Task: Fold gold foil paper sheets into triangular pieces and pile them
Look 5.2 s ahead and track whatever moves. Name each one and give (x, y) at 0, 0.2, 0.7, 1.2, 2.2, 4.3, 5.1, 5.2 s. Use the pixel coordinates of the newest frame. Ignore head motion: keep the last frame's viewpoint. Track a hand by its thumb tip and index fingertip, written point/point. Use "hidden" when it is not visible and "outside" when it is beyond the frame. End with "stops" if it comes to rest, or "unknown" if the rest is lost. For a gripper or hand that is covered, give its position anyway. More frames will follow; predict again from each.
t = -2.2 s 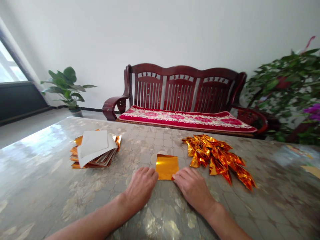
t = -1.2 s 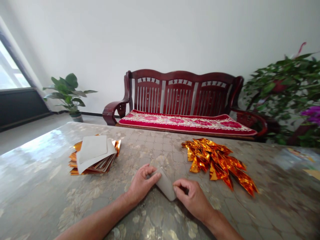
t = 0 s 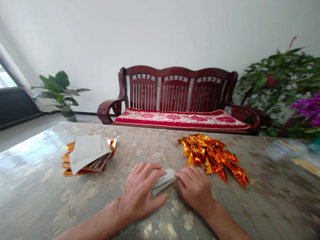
gold foil paper sheet: (164, 181) (166, 176) (167, 175) (166, 179) (162, 174) stops
left hand: (165, 192)/(166, 176) (161, 186)/(164, 180) (156, 179)/(163, 173) (159, 190)/(162, 187) (156, 180)/(152, 185) (158, 193)/(164, 189) (150, 200)/(156, 188) (150, 198)/(156, 188)
right hand: (180, 174)/(176, 176) (179, 175)/(176, 179) (180, 178)/(177, 180) (182, 183)/(174, 186) (172, 181)/(175, 184) (170, 185)/(165, 185) (177, 181)/(174, 186) (177, 182)/(173, 186)

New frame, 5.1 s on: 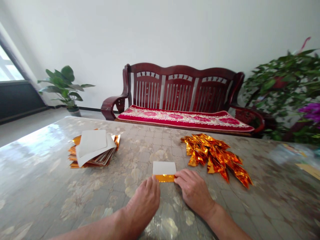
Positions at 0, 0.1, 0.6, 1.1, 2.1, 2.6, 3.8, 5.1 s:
gold foil paper sheet: (165, 172) (165, 172) (165, 175) (166, 178) (167, 171) (166, 181) (166, 180) (164, 176)
left hand: (153, 195)/(159, 184) (152, 193)/(158, 184) (159, 180)/(159, 169) (160, 183)/(163, 164) (167, 194)/(164, 192) (160, 187)/(157, 187) (158, 184)/(158, 185) (157, 175)/(151, 178)
right hand: (179, 179)/(176, 184) (180, 180)/(175, 183) (175, 187)/(166, 192) (174, 183)/(165, 182) (169, 188)/(164, 186) (178, 189)/(168, 186) (175, 193)/(169, 177) (178, 176)/(174, 174)

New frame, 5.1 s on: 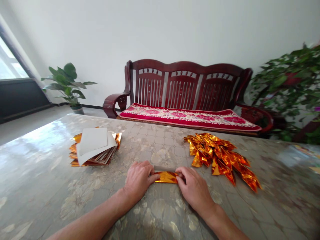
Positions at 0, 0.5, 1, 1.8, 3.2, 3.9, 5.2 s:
left hand: (158, 175)/(152, 178) (158, 174)/(152, 177) (157, 173)/(153, 177) (155, 173)/(151, 177) (162, 181)/(163, 182) (164, 189)/(170, 185) (167, 198)/(170, 191)
right hand: (181, 177)/(177, 175) (178, 173)/(179, 179) (178, 175)/(180, 180) (177, 175)/(181, 181) (177, 175)/(181, 180) (179, 174)/(180, 178) (174, 182)/(173, 186)

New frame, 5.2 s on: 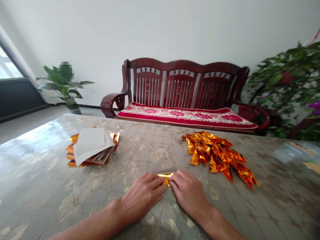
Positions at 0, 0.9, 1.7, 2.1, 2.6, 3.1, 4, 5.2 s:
left hand: (166, 196)/(168, 189) (161, 202)/(167, 191) (156, 203)/(165, 195) (154, 204)/(164, 192) (149, 204)/(163, 190) (153, 190)/(157, 191) (155, 182)/(150, 186) (152, 179)/(149, 181)
right hand: (172, 180)/(172, 184) (175, 180)/(170, 178) (176, 179)/(171, 178) (175, 176)/(171, 175) (176, 179)/(175, 181) (180, 188)/(174, 190) (171, 179)/(174, 181) (172, 176)/(172, 178)

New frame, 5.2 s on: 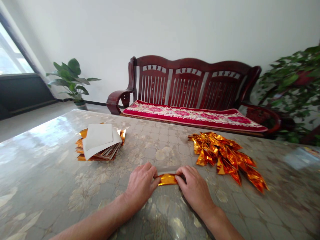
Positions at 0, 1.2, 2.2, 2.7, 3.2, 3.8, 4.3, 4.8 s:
left hand: (158, 177)/(155, 179) (163, 185)/(164, 185) (159, 192)/(168, 184) (162, 194)/(167, 186) (154, 197)/(160, 189) (161, 191)/(165, 188) (162, 181)/(163, 182) (160, 183)/(159, 184)
right hand: (178, 175)/(178, 177) (178, 175)/(179, 179) (179, 176)/(180, 179) (173, 179)/(179, 178) (182, 177)/(180, 177) (171, 181)/(168, 179) (172, 179)/(170, 183) (169, 180)/(168, 181)

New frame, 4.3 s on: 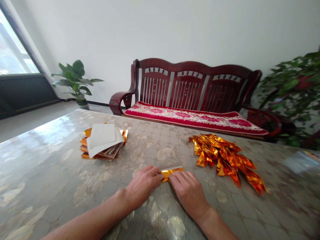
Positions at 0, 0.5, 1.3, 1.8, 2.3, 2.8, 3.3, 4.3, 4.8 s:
gold foil paper sheet: (169, 173) (169, 172) (169, 172) (167, 173) (162, 173) stops
left hand: (162, 181)/(164, 181) (161, 182)/(160, 183) (155, 180)/(160, 180) (154, 179)/(163, 178) (153, 176)/(162, 176) (152, 174)/(159, 174) (157, 169)/(157, 173) stops
right hand: (173, 178)/(171, 182) (170, 180)/(169, 181) (170, 178)/(169, 181) (168, 178)/(169, 180) (167, 171)/(169, 176) (168, 171)/(168, 175) stops

